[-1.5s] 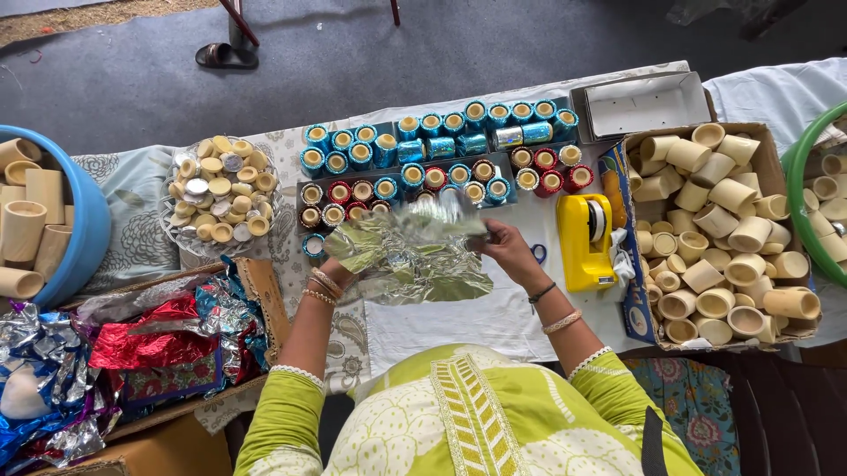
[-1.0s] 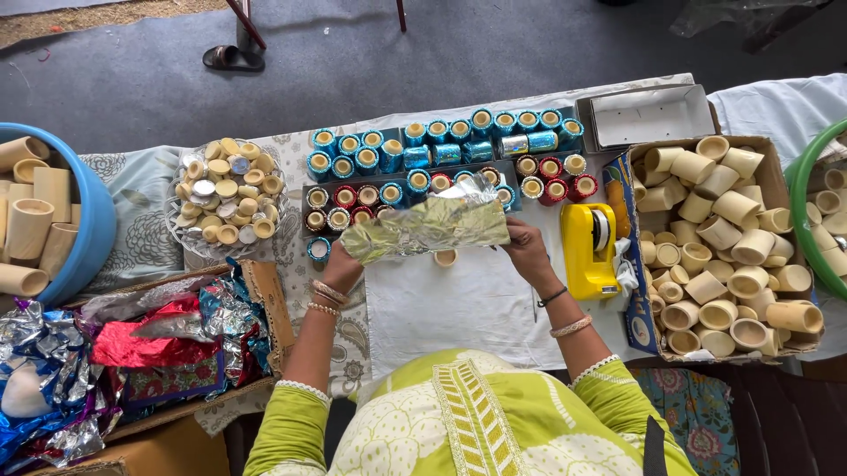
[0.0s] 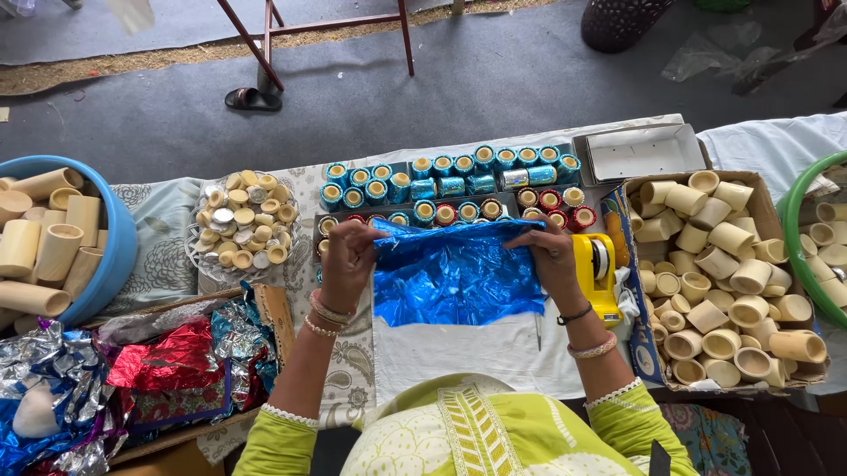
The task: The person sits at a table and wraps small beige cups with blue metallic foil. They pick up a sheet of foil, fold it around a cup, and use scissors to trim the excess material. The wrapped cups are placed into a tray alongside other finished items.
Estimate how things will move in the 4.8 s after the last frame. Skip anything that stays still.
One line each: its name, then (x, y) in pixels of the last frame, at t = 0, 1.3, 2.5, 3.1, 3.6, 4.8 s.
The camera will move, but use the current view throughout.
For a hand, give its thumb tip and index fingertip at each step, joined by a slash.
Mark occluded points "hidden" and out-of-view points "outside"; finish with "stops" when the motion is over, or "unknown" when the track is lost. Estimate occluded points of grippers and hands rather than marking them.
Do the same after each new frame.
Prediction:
blue and silver foil sheet: (457, 274) (438, 295) (452, 321) (460, 319) (454, 316) (444, 318)
blue-handled scissors: (539, 328) (539, 328) (539, 328) (539, 328) (551, 290) (545, 319)
left hand: (375, 246)/(366, 233) (361, 267)/(382, 270) (460, 301)/(458, 273) (468, 304)/(467, 293) (456, 301)/(456, 287) (421, 326)/(428, 315)
right hand: (520, 242)/(508, 240) (480, 329)/(463, 280) (484, 328)/(465, 290) (488, 305)/(490, 288) (546, 303)/(529, 290) (543, 344)/(526, 327)

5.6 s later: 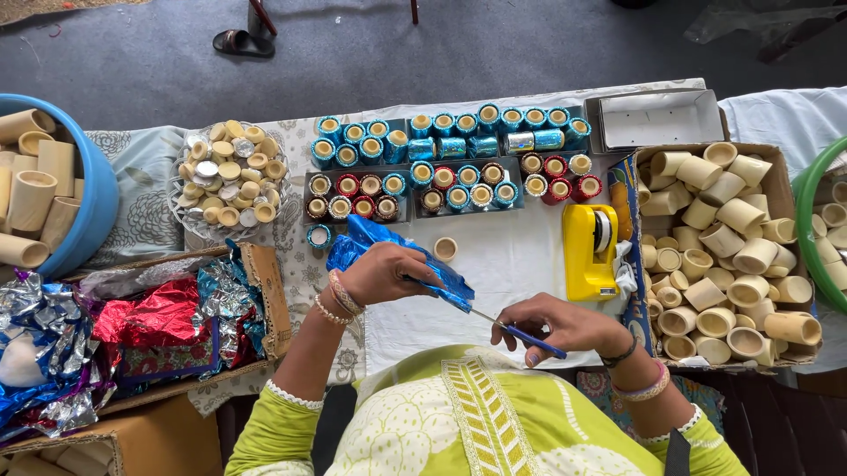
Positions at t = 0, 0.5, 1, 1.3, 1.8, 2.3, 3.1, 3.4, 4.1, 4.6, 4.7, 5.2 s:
blue and silver foil sheet: (417, 259) (396, 238) (410, 234) (423, 228) (430, 223) (458, 220) (473, 224) (467, 225) (473, 239) (487, 233) stops
blue-handled scissors: (513, 331) (517, 326) (513, 320) (514, 306) (514, 300) (519, 299) (518, 295) stops
left hand: (432, 297)/(441, 287) (443, 297)/(450, 288) (450, 296)/(455, 288) (457, 289)/(456, 258) (466, 286)/(464, 269) (469, 286)/(464, 271) (469, 282)/(462, 269) (458, 274)/(451, 258) (452, 271)/(446, 258) (449, 271)/(462, 238) (446, 265)/(461, 225) (454, 270)/(468, 203)
right hand: (527, 368)/(499, 343) (529, 363)/(504, 342) (523, 358)/(511, 336) (522, 346)/(520, 324) (519, 341)/(519, 316) (521, 339)/(515, 313) (516, 336)/(516, 308) (520, 338)/(519, 310) (515, 336)/(515, 310) (513, 334)/(518, 311) (514, 336)/(517, 311) (510, 337)/(509, 309)

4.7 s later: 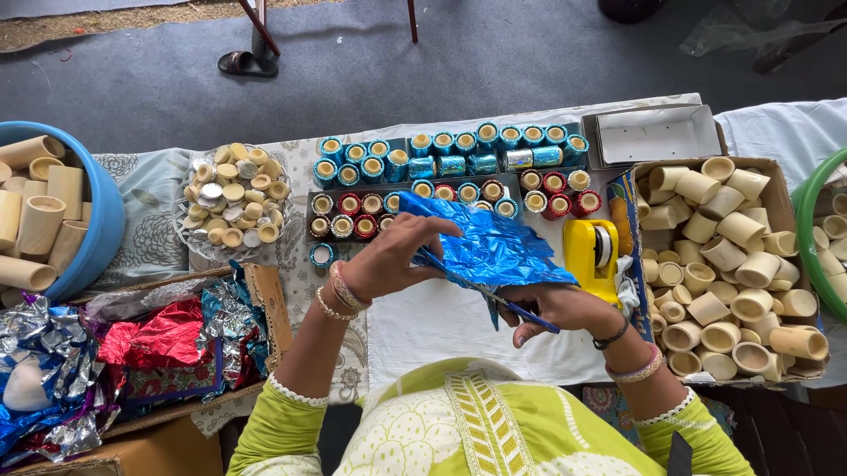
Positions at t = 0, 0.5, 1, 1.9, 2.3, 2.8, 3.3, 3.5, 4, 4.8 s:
blue and silver foil sheet: (487, 246) (489, 247) (499, 239) (500, 233) (466, 243) (447, 264) (453, 276) (458, 291) (469, 255) (454, 240)
blue-handled scissors: (511, 305) (507, 306) (502, 306) (520, 300) (540, 301) (527, 310) stops
left hand: (443, 279)/(457, 239) (452, 284)/(463, 217) (458, 287)/(469, 208) (463, 295)/(479, 220) (431, 291)/(436, 269) (425, 306)/(435, 296) (440, 309)/(435, 268) (364, 254)/(400, 224) (431, 250)/(433, 229) (431, 249)/(429, 213)
right hand: (513, 349)/(515, 323) (509, 350)/(508, 321) (502, 348)/(501, 320) (513, 336)/(517, 310) (520, 295)/(546, 271) (534, 289)/(540, 273) (469, 297)/(465, 284) (476, 285)/(469, 270) (495, 255)/(487, 236) (480, 233)/(477, 219)

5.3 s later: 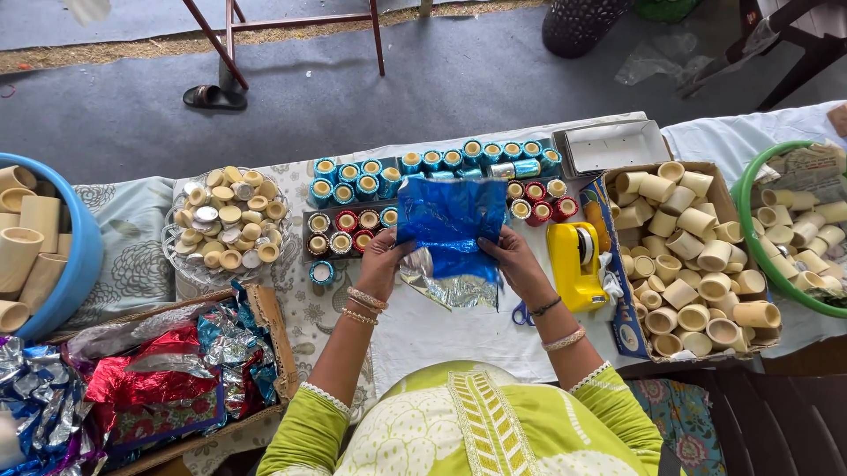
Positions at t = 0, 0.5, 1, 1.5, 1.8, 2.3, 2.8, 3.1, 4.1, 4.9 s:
blue and silver foil sheet: (450, 235) (449, 263) (452, 271) (447, 248) (440, 241) (439, 239) (436, 219) (436, 234) (438, 226) (437, 244)
left hand: (414, 244)/(412, 231) (394, 256)/(403, 247) (397, 253)/(413, 255) (403, 252)/(406, 236) (402, 254)/(406, 237) (404, 256)/(403, 237) (397, 245)/(382, 234) (396, 242)/(376, 234) (404, 252)/(405, 231) (395, 233)/(393, 231)
right hand: (482, 241)/(476, 229) (486, 236)/(480, 238) (495, 248)/(483, 241) (489, 246)/(479, 232) (479, 256)/(472, 241) (478, 251)/(488, 231) (482, 253)/(474, 240) (475, 262)/(469, 235) (479, 252)/(473, 228) (473, 231)/(472, 220)

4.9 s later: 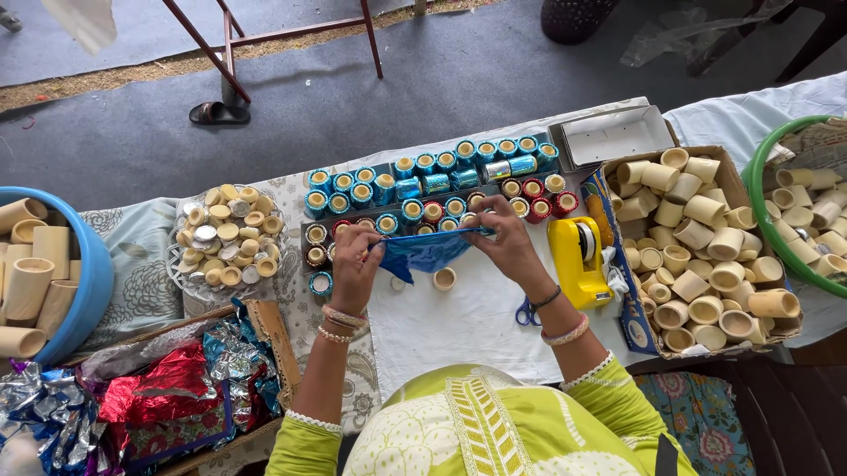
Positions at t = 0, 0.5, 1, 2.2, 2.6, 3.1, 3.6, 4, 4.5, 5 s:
blue and silver foil sheet: (426, 251) (433, 263) (432, 263) (425, 281) (422, 292) (425, 298) (434, 315) (434, 320) (428, 318) (426, 319)
blue-handled scissors: (527, 311) (527, 311) (527, 311) (527, 311) (527, 311) (527, 311) (533, 300) (529, 296) (524, 322) (536, 344)
left hand: (384, 242)/(380, 241) (380, 243)/(377, 239) (382, 249)/(382, 234) (397, 257)/(395, 250) (405, 261)/(393, 255) (418, 276)/(420, 265) (423, 299)/(422, 286) (423, 305)/(424, 290) stops
right hand: (463, 236)/(460, 224) (462, 225)/(459, 222) (456, 239)/(452, 222) (433, 269)/(438, 243) (424, 278)/(427, 254) (432, 286)/(438, 260) (521, 326)/(528, 318) (526, 312)/(532, 295) (535, 343)/(507, 311) (550, 372)/(510, 348)

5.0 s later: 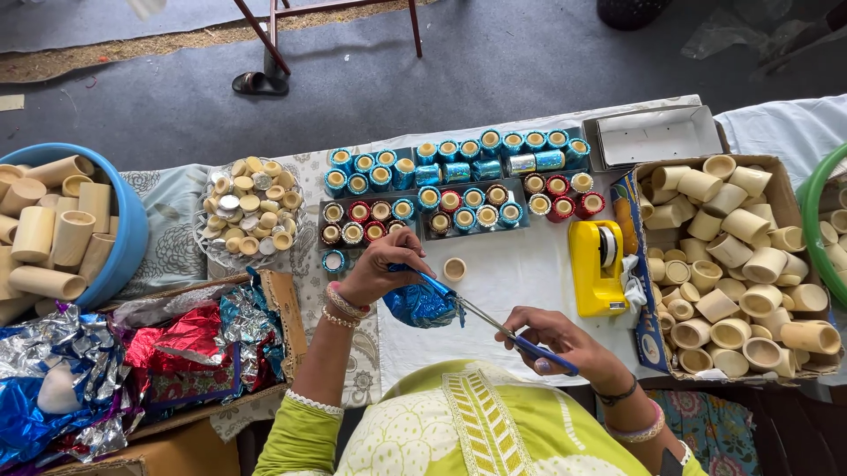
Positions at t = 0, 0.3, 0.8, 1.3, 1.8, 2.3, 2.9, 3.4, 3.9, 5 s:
blue and silver foil sheet: (422, 301) (423, 303) (430, 306) (445, 311) (449, 312) (458, 304) (462, 302) (462, 296) (465, 310) (470, 305)
blue-handled scissors: (516, 338) (512, 335) (510, 333) (512, 334) (514, 336) (515, 333) (513, 332) (510, 330) (507, 332) (503, 328)
left hand: (424, 287)/(428, 274) (431, 293)/(437, 280) (445, 298)/(452, 289) (456, 304)/(461, 297) (453, 300)/(470, 265) (455, 300)/(473, 262) (459, 303)/(479, 267) (456, 313)/(475, 259) (460, 315)/(479, 264) (454, 301)/(460, 227)

